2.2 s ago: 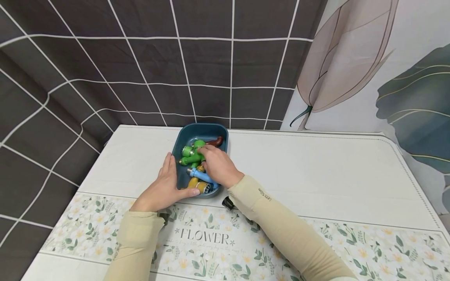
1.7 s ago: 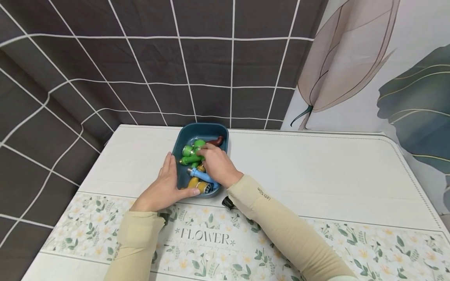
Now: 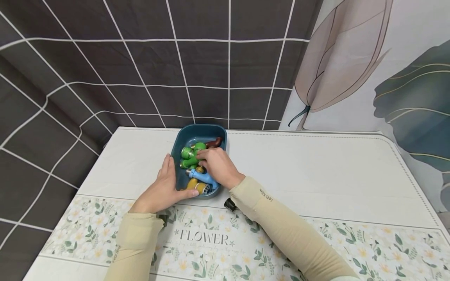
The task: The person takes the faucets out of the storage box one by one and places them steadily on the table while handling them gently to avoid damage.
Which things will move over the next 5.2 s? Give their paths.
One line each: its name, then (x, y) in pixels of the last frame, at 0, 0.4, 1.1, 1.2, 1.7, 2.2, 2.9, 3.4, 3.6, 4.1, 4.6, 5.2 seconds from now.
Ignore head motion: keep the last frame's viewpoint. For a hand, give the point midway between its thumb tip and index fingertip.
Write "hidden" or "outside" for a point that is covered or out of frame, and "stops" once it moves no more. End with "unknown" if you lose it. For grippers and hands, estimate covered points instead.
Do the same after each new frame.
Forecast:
green plastic faucet: (194, 158) (195, 157) (197, 154) (198, 153) (203, 149) (208, 146) (221, 141) (230, 139) (233, 138) (241, 135) (246, 136) (247, 141)
right hand: (199, 160) (200, 157) (203, 154) (204, 153) (209, 150) (216, 147) (230, 142) (240, 139) (243, 138) (251, 135) (256, 136) (256, 140)

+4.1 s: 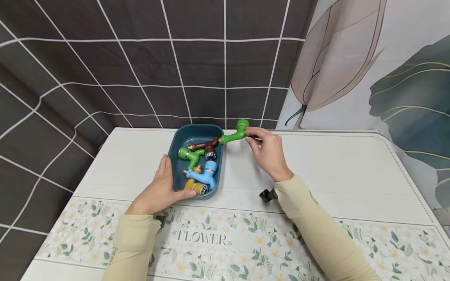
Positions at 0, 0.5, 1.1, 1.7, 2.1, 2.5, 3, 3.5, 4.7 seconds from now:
green plastic faucet: (238, 134) (243, 136) (244, 140) (242, 143) (242, 145) (243, 146) (243, 146) (243, 148) (243, 150)
right hand: (248, 135) (253, 136) (253, 139) (253, 142) (252, 144) (252, 146) (253, 148) (253, 150) (254, 157)

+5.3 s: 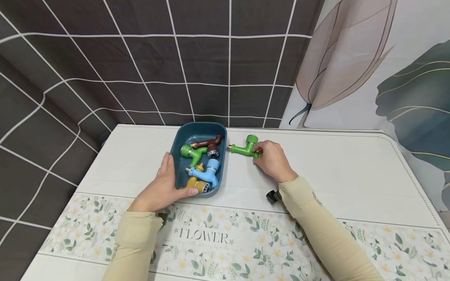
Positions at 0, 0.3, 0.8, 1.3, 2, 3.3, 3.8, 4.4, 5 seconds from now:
right hand: (257, 155) (256, 151) (252, 146) (247, 146) (235, 152) (213, 164) (208, 168) (201, 170) (199, 173)

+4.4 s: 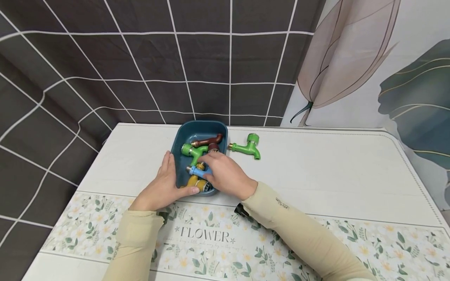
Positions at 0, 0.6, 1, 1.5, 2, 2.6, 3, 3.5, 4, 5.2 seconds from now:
light blue plastic faucet: (202, 173) (202, 173) (199, 172) (195, 170) (193, 170) (198, 172) (198, 170) (201, 166) (207, 165) (212, 153)
right hand: (202, 169) (199, 172) (198, 173) (198, 177) (198, 178) (200, 177) (196, 169) (197, 164) (201, 153) (219, 147)

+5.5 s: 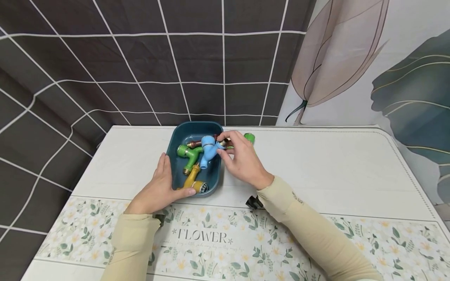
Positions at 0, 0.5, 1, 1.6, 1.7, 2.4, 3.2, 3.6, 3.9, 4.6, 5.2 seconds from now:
light blue plastic faucet: (210, 150) (221, 147) (234, 145) (245, 143) (248, 142) (262, 142) (269, 145) (270, 146) stops
right hand: (220, 145) (232, 144) (246, 142) (259, 140) (261, 140) (278, 140) (285, 144) (285, 145) (285, 144) (286, 145) (287, 148)

